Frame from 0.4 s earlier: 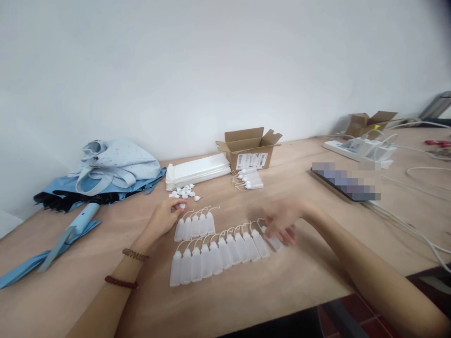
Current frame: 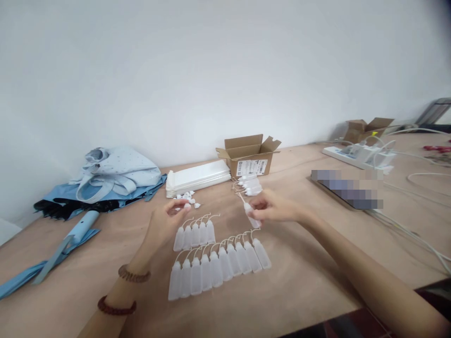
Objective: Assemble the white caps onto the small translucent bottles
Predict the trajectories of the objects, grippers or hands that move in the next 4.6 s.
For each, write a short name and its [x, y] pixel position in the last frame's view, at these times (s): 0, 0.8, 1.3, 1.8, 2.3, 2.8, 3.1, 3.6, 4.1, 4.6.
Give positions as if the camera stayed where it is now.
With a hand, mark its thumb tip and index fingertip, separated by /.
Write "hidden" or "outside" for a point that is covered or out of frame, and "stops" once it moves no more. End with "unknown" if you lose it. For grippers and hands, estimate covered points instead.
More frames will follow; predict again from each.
small translucent bottle with string: [252, 216] [229, 223] [225, 216] [224, 217] [224, 215] [226, 216] [222, 214] [224, 214] [223, 218] [222, 218]
small white cap: [187, 207] [217, 219] [212, 217] [214, 217] [214, 216] [216, 218] [212, 218] [214, 217] [214, 219] [212, 221]
left hand: [192, 208]/[189, 205] [218, 223]/[225, 214] [215, 220]/[215, 213] [214, 217]/[219, 217] [216, 218]/[220, 218] [217, 220]/[221, 223] [214, 215]/[219, 227] [216, 218]/[219, 227] [216, 224]/[218, 224] [217, 223]/[214, 236]
right hand: [253, 218]/[259, 227] [231, 231]/[225, 226] [229, 223]/[226, 219] [226, 214]/[224, 223] [226, 209]/[236, 222] [226, 204]/[230, 215] [226, 215]/[225, 211] [228, 213]/[226, 211] [225, 209]/[233, 224] [224, 214]/[223, 219]

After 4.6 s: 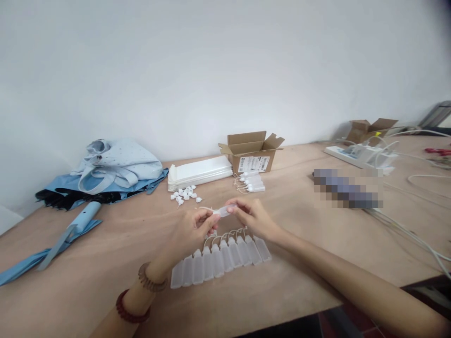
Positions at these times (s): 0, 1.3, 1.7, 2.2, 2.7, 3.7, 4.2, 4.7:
small translucent bottle with string: [224, 211] [257, 185] [257, 188] [259, 191] stops
small translucent bottle with string: [262, 249] [262, 249] [262, 249] [262, 249] [267, 245] [225, 213] [229, 209] [226, 214]
small white cap: [215, 214] [249, 187] [250, 189] [252, 193] stops
small white cap: hidden hidden hidden hidden [190, 198] [216, 206] [218, 212] [217, 216]
left hand: [219, 216]/[216, 229] [194, 204]/[203, 202] [193, 204]/[202, 202] [191, 205]/[201, 205] [204, 204]/[198, 203] [220, 212]/[216, 205] [220, 217]/[215, 214] [221, 217]/[220, 219]
right hand: [227, 208]/[225, 213] [258, 176]/[253, 171] [260, 176]/[255, 168] [261, 235]/[275, 242] [269, 249]/[280, 253] [228, 221]/[240, 229] [229, 209]/[229, 212] [229, 209]/[234, 220]

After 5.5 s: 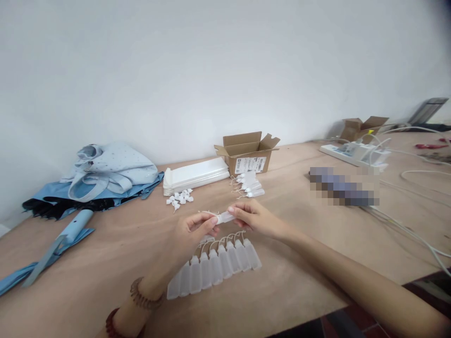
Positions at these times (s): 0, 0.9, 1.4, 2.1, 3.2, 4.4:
small translucent bottle with string: [225, 217] [224, 214] [223, 216] [226, 217] [247, 185] [255, 187]
small white cap: [216, 220] [213, 219] [213, 219] [217, 220] [238, 186] [247, 190]
left hand: [218, 220]/[221, 223] [214, 216]/[220, 231] [216, 222]/[219, 224] [218, 223]/[220, 228] [178, 207]/[183, 206] [180, 209]/[185, 209]
right hand: [228, 209]/[241, 224] [226, 217]/[224, 211] [228, 210]/[227, 219] [227, 205]/[243, 221] [249, 178]/[251, 186] [259, 185]/[259, 182]

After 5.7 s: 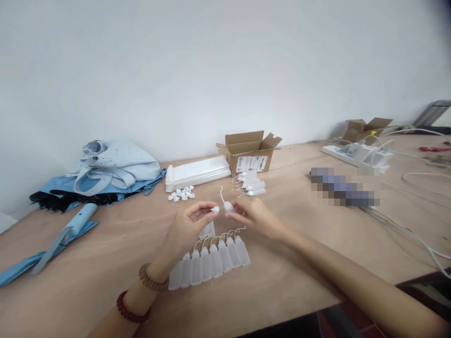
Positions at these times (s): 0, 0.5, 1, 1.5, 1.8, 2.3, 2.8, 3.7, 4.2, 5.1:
small translucent bottle with string: [232, 208] [226, 212] [223, 211] [222, 212] [225, 213] [223, 214] [226, 213] [225, 215] [226, 216] [224, 226]
small white cap: [216, 209] [213, 212] [213, 211] [212, 213] [215, 214] [214, 215] [216, 214] [215, 217] [216, 218] [214, 225]
left hand: [219, 213]/[217, 207] [216, 214]/[218, 211] [214, 214]/[214, 210] [214, 212]/[217, 215] [218, 217]/[218, 213] [217, 212]/[220, 226] [218, 215]/[222, 217] [219, 219]/[220, 229] [217, 215]/[217, 228] [223, 226]/[221, 233]
right hand: [227, 214]/[234, 217] [228, 217]/[225, 211] [228, 211]/[226, 215] [229, 210]/[226, 217] [229, 207]/[237, 221] [229, 205]/[238, 221] [230, 203]/[241, 220] [229, 204]/[242, 222] [229, 205]/[235, 223] [228, 216]/[229, 229]

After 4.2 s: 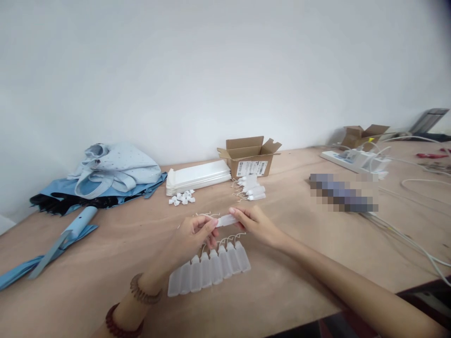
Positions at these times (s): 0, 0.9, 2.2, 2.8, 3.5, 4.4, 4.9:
small translucent bottle with string: [227, 221] [222, 232] hidden [244, 210] [230, 217] [254, 185] [253, 190]
small white cap: [216, 223] [212, 230] hidden [230, 213] [221, 217] [247, 187] [246, 192]
left hand: [217, 219]/[217, 232] [224, 230]/[222, 238] [215, 236]/[215, 247] [228, 201]/[227, 221] [225, 216]/[224, 220] [175, 201]/[178, 199] [176, 205]/[178, 201]
right hand: [230, 209]/[235, 227] [229, 221]/[229, 234] outside [235, 204]/[232, 205] [234, 208]/[234, 219] [259, 183]/[252, 181] [255, 185]/[250, 183]

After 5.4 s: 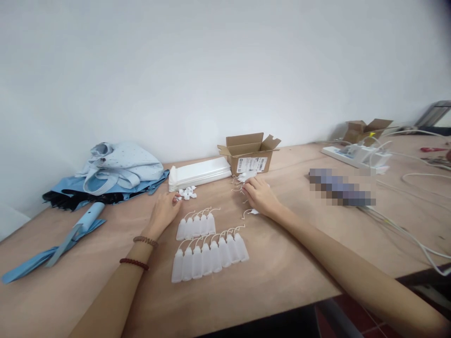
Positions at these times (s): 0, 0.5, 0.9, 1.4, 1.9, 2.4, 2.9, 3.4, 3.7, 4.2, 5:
small translucent bottle with string: [256, 212] [256, 212] [256, 212] [260, 207] [262, 202] [261, 196] stops
small translucent bottle with string: [255, 186] [255, 186] [255, 186] [259, 200] [260, 195] [258, 192] [262, 191] stops
small translucent bottle with string: [241, 248] [241, 248] [241, 248] [241, 248] [241, 248] [241, 248] [242, 253] [251, 247] [250, 234] [242, 200] [241, 200]
small white cap: [253, 211] [253, 211] [253, 211] [254, 209] [256, 203] [255, 198] [256, 198] [256, 198] [256, 198] hidden hidden
small white cap: [247, 188] [247, 188] [247, 188] [255, 201] [255, 196] [252, 193] [253, 193] [253, 193] [253, 193] hidden hidden
small white cap: hidden hidden hidden hidden [177, 201] [178, 200] [199, 196] [232, 226] [232, 226] [237, 227] [246, 228]
left hand: [180, 200]/[181, 197] [179, 199]/[180, 198] [180, 200]/[179, 199] [180, 201]/[179, 200] [180, 201]/[179, 200] [180, 200]/[179, 199] [201, 197]/[201, 193] [212, 206]/[214, 207] [230, 221]/[235, 218] [236, 233]/[245, 235] [241, 230]/[244, 233]
right hand: [244, 189]/[243, 192] [244, 189]/[245, 193] [255, 185]/[261, 193] [265, 209]/[264, 204] [270, 205]/[268, 202] [267, 197]/[265, 196] [243, 240]/[258, 243] [250, 247]/[261, 250] [248, 234]/[259, 239] [240, 203]/[245, 207] [240, 204]/[243, 205]

